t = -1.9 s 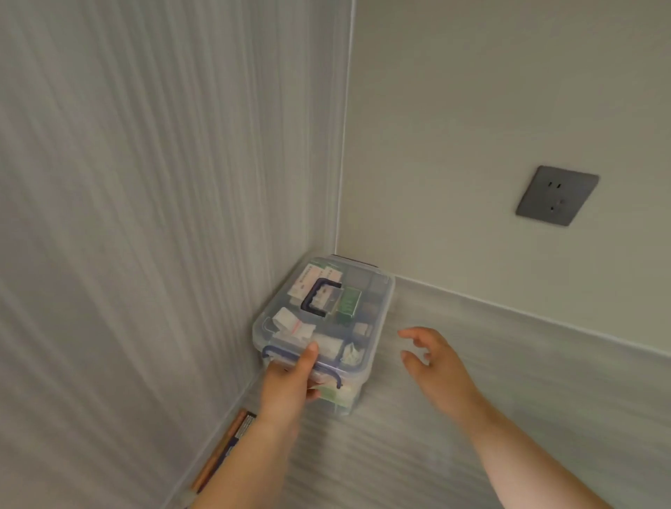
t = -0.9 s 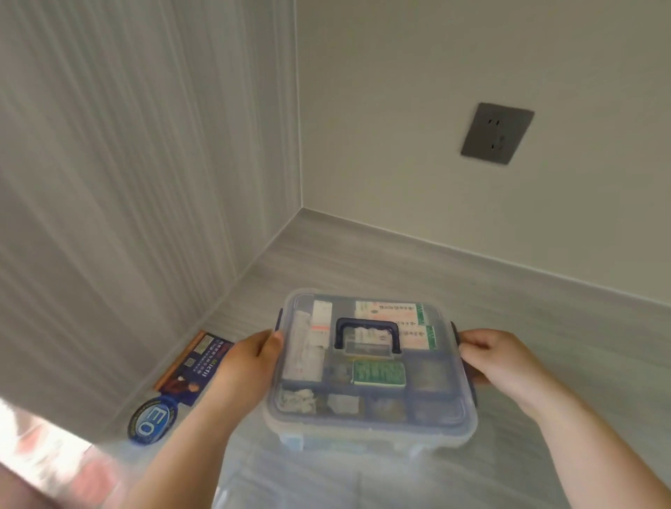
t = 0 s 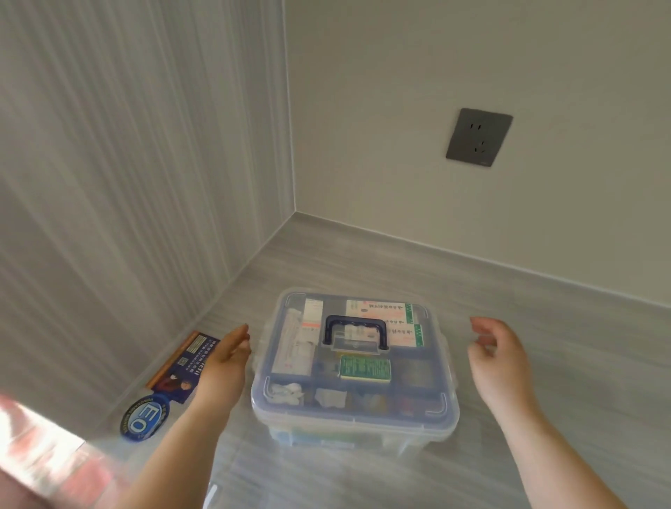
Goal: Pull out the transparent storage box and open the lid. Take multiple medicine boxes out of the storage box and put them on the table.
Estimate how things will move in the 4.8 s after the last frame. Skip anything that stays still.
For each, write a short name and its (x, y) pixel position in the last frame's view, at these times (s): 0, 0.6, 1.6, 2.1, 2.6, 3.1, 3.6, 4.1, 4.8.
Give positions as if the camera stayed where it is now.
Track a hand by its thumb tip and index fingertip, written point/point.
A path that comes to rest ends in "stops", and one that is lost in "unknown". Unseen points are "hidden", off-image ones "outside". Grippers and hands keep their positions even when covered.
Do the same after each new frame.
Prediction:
clear lid with blue handle: (354, 358) (359, 360) (386, 324) (387, 259) (390, 276) stops
blue compartment tray with bandages: (354, 364) (354, 364) (354, 364) (354, 364) (354, 364) (354, 364) (356, 358) (363, 336) (512, 330)
left hand: (246, 339)/(253, 322) (242, 356)/(262, 330) (247, 358)/(266, 333) (304, 297)/(308, 269) (313, 310)/(316, 284) (318, 309)/(324, 312) (303, 344)/(309, 337) (305, 317)/(316, 299) (461, 370)/(457, 328)
right hand: (474, 345)/(464, 323) (364, 309)/(356, 304) (380, 282)/(372, 283) (398, 237)/(390, 237) (405, 263)/(396, 264) (400, 305)/(405, 304) (411, 340)/(406, 340) (422, 321)/(421, 325) (576, 348)/(573, 348)

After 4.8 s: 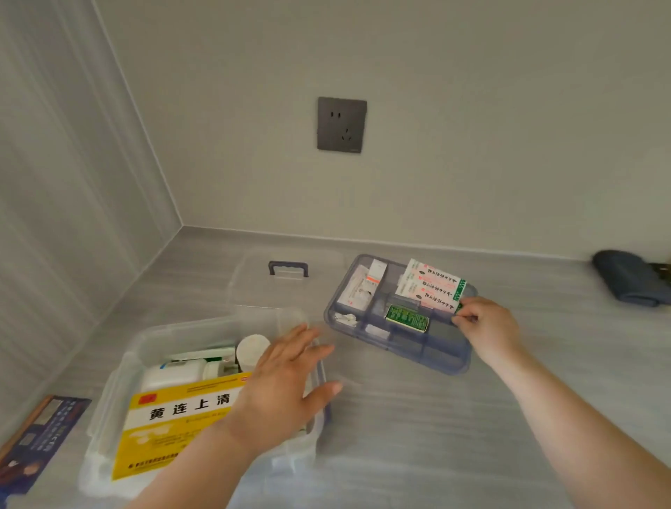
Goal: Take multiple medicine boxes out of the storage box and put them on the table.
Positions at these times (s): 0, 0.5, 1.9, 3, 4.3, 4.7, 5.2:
blue compartment tray with bandages: (403, 312) (421, 313) (407, 313) stops
yellow medicine box: (183, 422) (183, 422) (200, 422) (399, 367) (374, 394) stops
green and white medicine box: hidden hidden hidden (209, 419) (209, 419) (203, 419) (264, 352)
left hand: (340, 370)/(335, 327) (346, 376)/(344, 340) (156, 488)/(136, 378) (164, 472)/(174, 420) (151, 466)/(149, 425) (150, 456)/(139, 425) (162, 453)/(160, 423)
right hand: (454, 317)/(453, 318) (464, 317)/(462, 319) (223, 396)/(250, 368) (430, 373)/(430, 361) (209, 392)/(231, 350) (198, 416)/(225, 382) (288, 346)/(291, 328)

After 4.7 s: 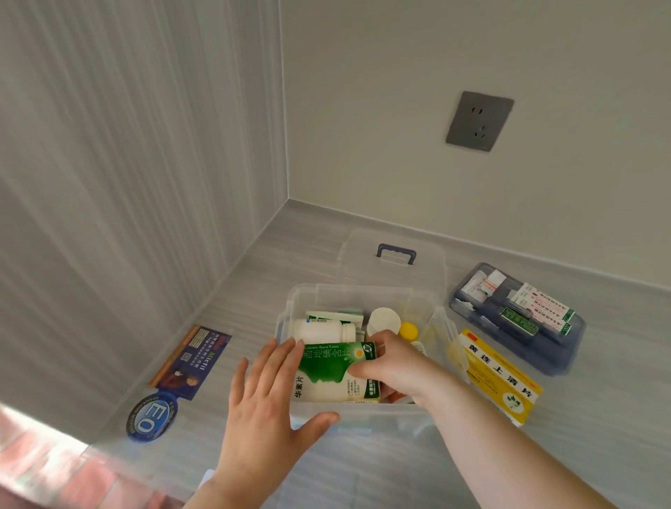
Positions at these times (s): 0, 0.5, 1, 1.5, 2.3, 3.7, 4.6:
green and white medicine box: (335, 372) (422, 323) (510, 378) (493, 379) stops
white medicine box with landscape picture: hidden (335, 378) (335, 378) (335, 378) (334, 377) (630, 410) (652, 455)
left hand: (337, 389)/(295, 364) (357, 388)/(320, 365) (374, 393)/(331, 377) (335, 397)/(312, 382) (322, 388)/(309, 352) (472, 416)/(467, 394) (494, 412)/(477, 394)
right hand: (344, 367)/(356, 344) (447, 322)/(452, 306) (528, 379)/(532, 370) (514, 341)/(524, 321) (338, 372)/(338, 360) (660, 425)/(658, 403) (614, 410)/(619, 390)

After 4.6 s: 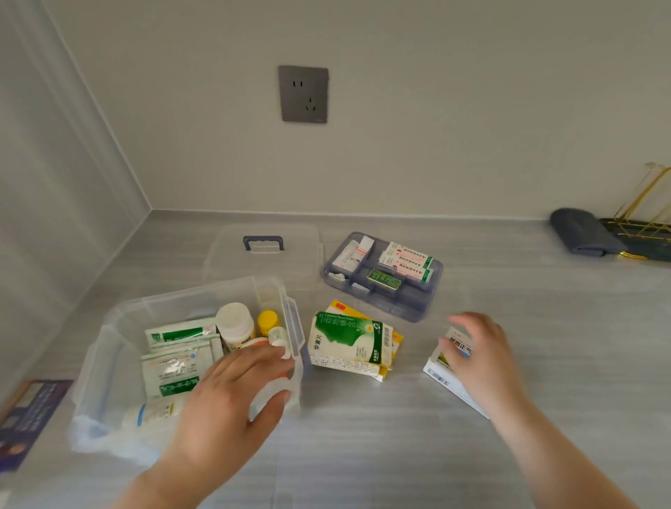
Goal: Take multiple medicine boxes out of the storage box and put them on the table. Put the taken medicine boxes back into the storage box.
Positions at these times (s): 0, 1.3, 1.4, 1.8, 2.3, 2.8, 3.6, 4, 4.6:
yellow medicine box: (362, 341) (362, 341) (362, 341) (362, 341) (362, 341) (347, 338) (333, 293) (209, 345) (180, 384)
green and white medicine box: (351, 343) (306, 286) (260, 300) (196, 379) (172, 396) (177, 395) (177, 395) (177, 395) hidden
white medicine box with landscape picture: (461, 369) (435, 364) stops
white pill bottle with blue label: (155, 415) (180, 349) (176, 332) (183, 325) (193, 331) (204, 353) (195, 348) stops
left hand: (292, 383)/(294, 366) (171, 362)/(193, 325) (167, 346)/(187, 307) (167, 341)/(182, 301) (170, 342)/(185, 301) (188, 359)/(207, 321) (128, 340)/(109, 307) (90, 344)/(100, 313) (89, 340)/(102, 312)
right hand: (441, 338)/(445, 319) (308, 328)/(310, 250) (268, 344)/(262, 258) (216, 396)/(187, 337) (201, 373)/(186, 371) (331, 347)/(342, 303) (328, 339)/(339, 263) (220, 374)/(197, 316) (179, 403)/(165, 364)

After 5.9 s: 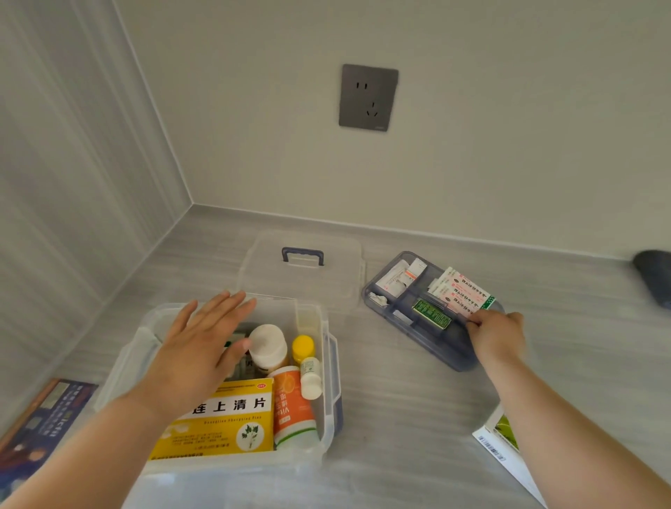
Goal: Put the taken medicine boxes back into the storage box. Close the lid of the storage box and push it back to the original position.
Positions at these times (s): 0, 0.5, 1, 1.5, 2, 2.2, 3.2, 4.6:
transparent storage box: (225, 386) (225, 386) (225, 386) (225, 386) (239, 409) (230, 389) (234, 369) (234, 369)
clear lid with blue handle: (302, 270) (302, 270) (302, 270) (302, 270) (302, 270) (302, 270) (309, 260) (194, 344)
blue compartment tray with bandages: (434, 309) (429, 264) (244, 354) (232, 375) (236, 373) (226, 356) (217, 347) (217, 347)
left hand: (239, 348)/(253, 287) (233, 320)/(247, 296) (134, 347)/(134, 310) (129, 388)/(117, 339) (134, 387)/(132, 340) (131, 371)/(131, 330) (163, 309)/(155, 265) (93, 372)/(77, 323)
right hand: (469, 320)/(466, 319) (477, 278)/(475, 271) (299, 335)/(295, 328) (285, 349)/(282, 337) (308, 336)/(319, 318) (297, 312)/(300, 302) (316, 243)/(317, 248) (195, 313)/(191, 313)

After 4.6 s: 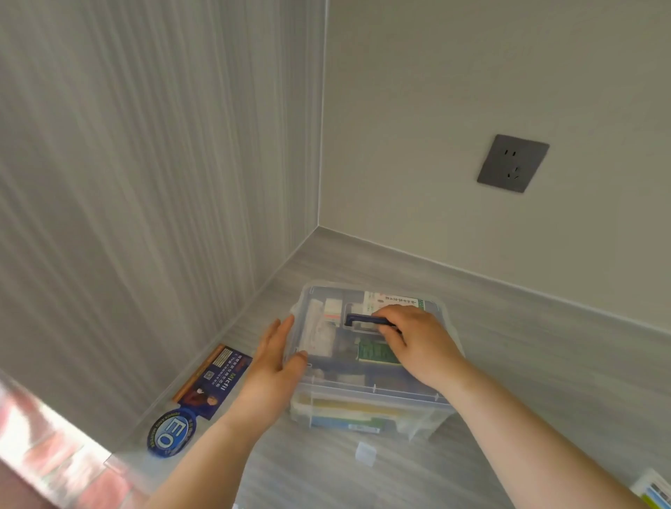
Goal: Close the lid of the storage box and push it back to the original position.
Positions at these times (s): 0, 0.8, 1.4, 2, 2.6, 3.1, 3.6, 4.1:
transparent storage box: (369, 378) (369, 378) (369, 378) (369, 378) (369, 378) (369, 378) (364, 373) (362, 336)
clear lid with blue handle: (372, 341) (373, 345) (377, 343) (377, 343) (377, 343) (377, 343) (371, 344) (368, 307)
blue compartment tray with bandages: (370, 351) (370, 351) (370, 351) (370, 351) (370, 351) (370, 351) (370, 351) (366, 314)
left hand: (299, 343)/(290, 304) (374, 358)/(359, 306) (383, 355)/(366, 308) (339, 314)/(329, 278) (296, 334)/(275, 314) (296, 331)/(302, 311) (302, 319)/(285, 289) (365, 361)/(366, 332)
right hand: (376, 317)/(366, 316) (444, 338)/(480, 329) (450, 337)/(445, 345) (361, 337)/(374, 294) (354, 342)/(366, 301) (356, 341)/(367, 301) (402, 340)/(430, 298) (432, 316)/(440, 291)

